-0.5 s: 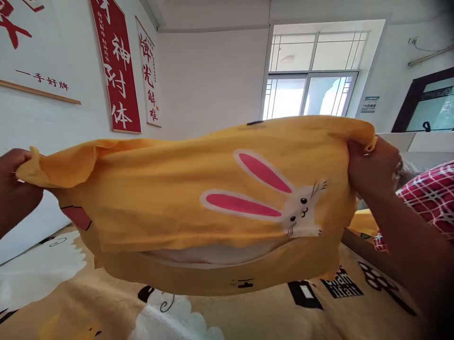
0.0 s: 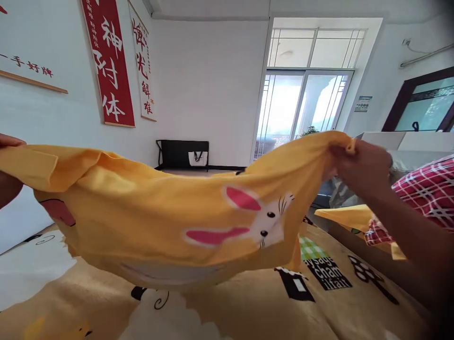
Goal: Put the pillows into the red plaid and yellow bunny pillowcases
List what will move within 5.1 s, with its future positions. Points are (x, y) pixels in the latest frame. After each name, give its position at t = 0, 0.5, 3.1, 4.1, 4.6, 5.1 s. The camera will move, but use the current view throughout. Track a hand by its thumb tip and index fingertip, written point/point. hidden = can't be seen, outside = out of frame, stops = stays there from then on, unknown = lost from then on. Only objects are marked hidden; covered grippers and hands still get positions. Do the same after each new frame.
yellow bunny pillowcase: (184, 217) (193, 222) (208, 267) (211, 264) stops
white pillow insert: (177, 273) (193, 240) (199, 218) stops
right hand: (335, 147)/(344, 157) (303, 157)/(304, 160) (305, 262)/(305, 264) (119, 287)/(123, 287) (120, 279)/(119, 282) (124, 276)/(121, 278)

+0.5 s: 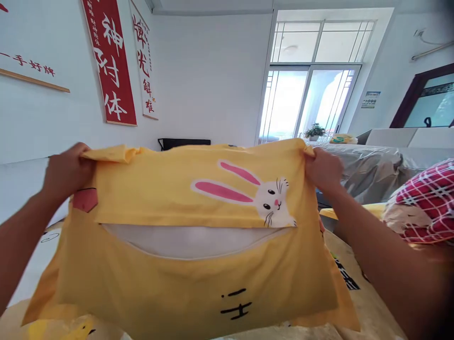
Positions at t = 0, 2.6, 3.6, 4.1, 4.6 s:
yellow bunny pillowcase: (195, 222) (210, 267) (214, 264) stops
white pillow insert: (195, 241) (201, 219) stops
left hand: (100, 156)/(94, 161) (128, 268)/(131, 261) (104, 285)/(107, 277) (118, 293)/(118, 279) (114, 291)/(109, 284)
right hand: (309, 154)/(310, 158) (309, 262)/(310, 265) (121, 286)/(125, 286) (122, 278)/(121, 281) (126, 275)/(123, 278)

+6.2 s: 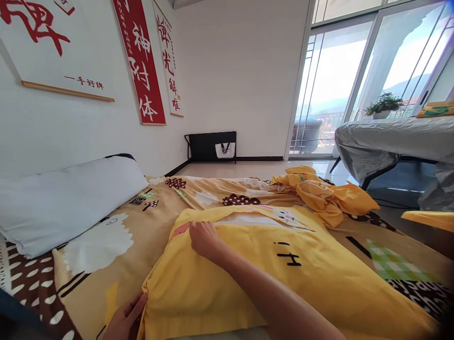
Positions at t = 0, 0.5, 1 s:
yellow bunny pillowcase: (255, 269) (254, 264) (242, 273)
right hand: (196, 239)/(193, 233) (198, 215)/(198, 215) (205, 236)/(210, 236)

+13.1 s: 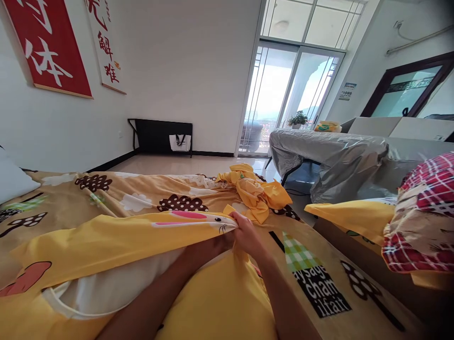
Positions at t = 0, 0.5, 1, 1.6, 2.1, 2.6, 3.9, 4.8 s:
white pillow insert: (121, 283) (118, 285) (116, 287) (115, 290) (114, 292) (117, 291) stops

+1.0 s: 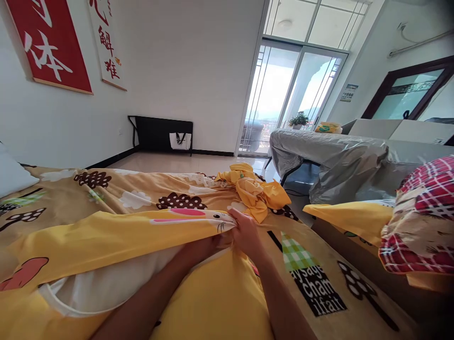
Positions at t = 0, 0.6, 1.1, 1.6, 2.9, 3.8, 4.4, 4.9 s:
left hand: (224, 233)/(229, 219) (230, 246)/(238, 238) (231, 242)/(237, 226) (232, 244)/(235, 238) (232, 246)/(240, 234) (228, 245)/(232, 241) (225, 242)/(228, 247) (224, 242)/(237, 234)
right hand: (235, 229)/(224, 221) (237, 228)/(229, 218) (237, 227)/(230, 220) (236, 227)/(230, 229) (237, 229)/(227, 227) stops

